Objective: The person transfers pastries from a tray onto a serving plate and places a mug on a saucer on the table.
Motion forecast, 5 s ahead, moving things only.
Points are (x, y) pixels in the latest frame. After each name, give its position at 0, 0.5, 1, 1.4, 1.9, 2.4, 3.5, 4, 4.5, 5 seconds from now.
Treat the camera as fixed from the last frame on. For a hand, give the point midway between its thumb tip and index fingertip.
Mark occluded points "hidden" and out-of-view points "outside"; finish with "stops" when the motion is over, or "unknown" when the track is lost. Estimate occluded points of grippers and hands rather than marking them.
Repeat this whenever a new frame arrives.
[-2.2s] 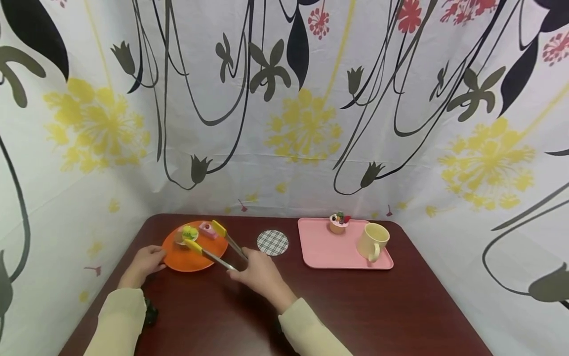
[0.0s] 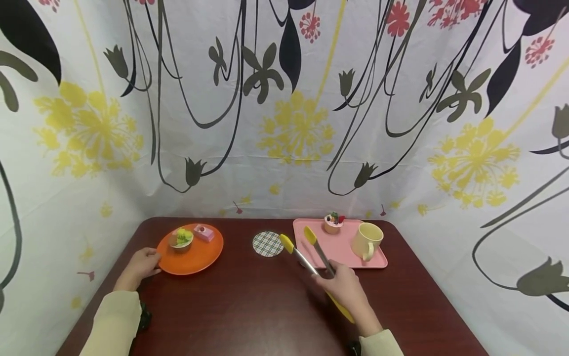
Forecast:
metal tongs with yellow tips: (319, 269) (337, 269) (348, 267) (350, 264) (350, 260) (350, 256) (347, 247) stops
right hand: (323, 275) (341, 277) (351, 276) (354, 273) (354, 266) (352, 261) (350, 253) stops

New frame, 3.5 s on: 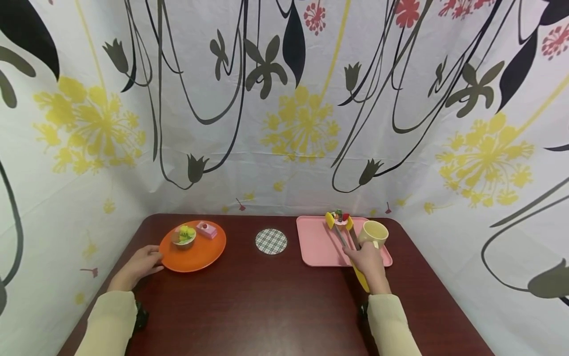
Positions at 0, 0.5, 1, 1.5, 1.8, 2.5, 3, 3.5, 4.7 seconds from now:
metal tongs with yellow tips: (351, 245) (352, 245) (351, 246) (352, 246) (351, 244) (342, 244) (333, 248) (322, 250) (285, 260)
berry and cream cupcake: (340, 219) (340, 219) (340, 219) (340, 219) (339, 217) (327, 214) (316, 215) (301, 215) (260, 224)
right hand: (355, 251) (354, 251) (354, 252) (354, 252) (354, 252) (344, 252) (335, 254) (323, 256) (285, 258)

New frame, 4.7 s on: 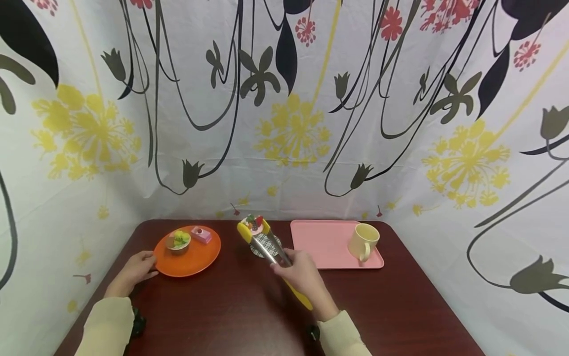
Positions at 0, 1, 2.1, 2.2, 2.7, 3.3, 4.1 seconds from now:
metal tongs with yellow tips: (279, 262) (249, 266) (234, 269) (234, 269) (232, 270) (233, 270) (238, 274)
berry and cream cupcake: (254, 226) (217, 234) (202, 242) stops
right hand: (279, 260) (247, 267) (234, 272) (233, 272) (231, 271) (232, 273) (237, 276)

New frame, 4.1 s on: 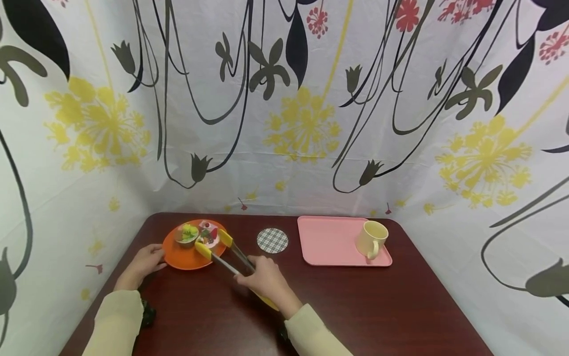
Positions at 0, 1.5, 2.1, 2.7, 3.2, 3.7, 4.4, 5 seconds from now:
metal tongs with yellow tips: (245, 269) (304, 277) (349, 297) (365, 300) (369, 301) (368, 301) stops
right hand: (244, 271) (305, 275) (347, 293) (366, 300) (372, 299) (371, 304) (372, 301) (372, 297)

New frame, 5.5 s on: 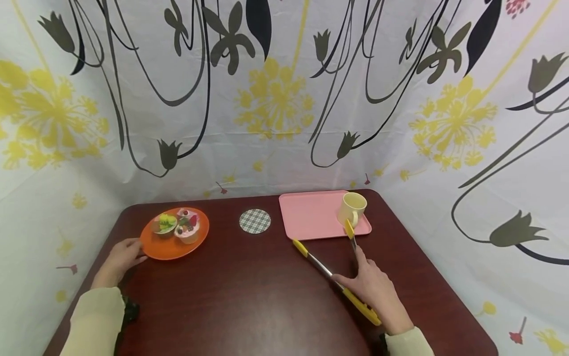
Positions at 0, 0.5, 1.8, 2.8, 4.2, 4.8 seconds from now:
right hand: (351, 260) (372, 233) (369, 211) (359, 220) (360, 216) (360, 214)

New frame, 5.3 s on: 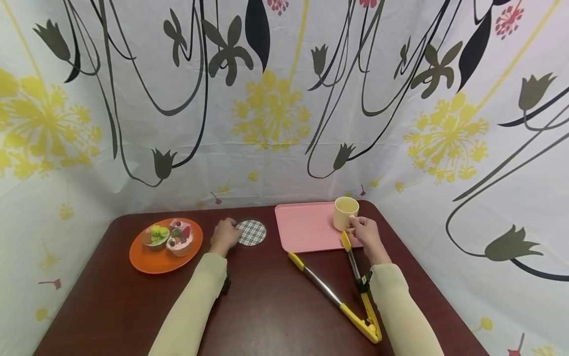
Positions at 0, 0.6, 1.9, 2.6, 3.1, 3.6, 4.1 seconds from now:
pale yellow mug: (345, 213) (340, 207) (311, 205) (288, 205) (269, 212) (255, 218) (251, 220)
right hand: (356, 221) (351, 214) (323, 214) (301, 214) (282, 221) (267, 227) (263, 228)

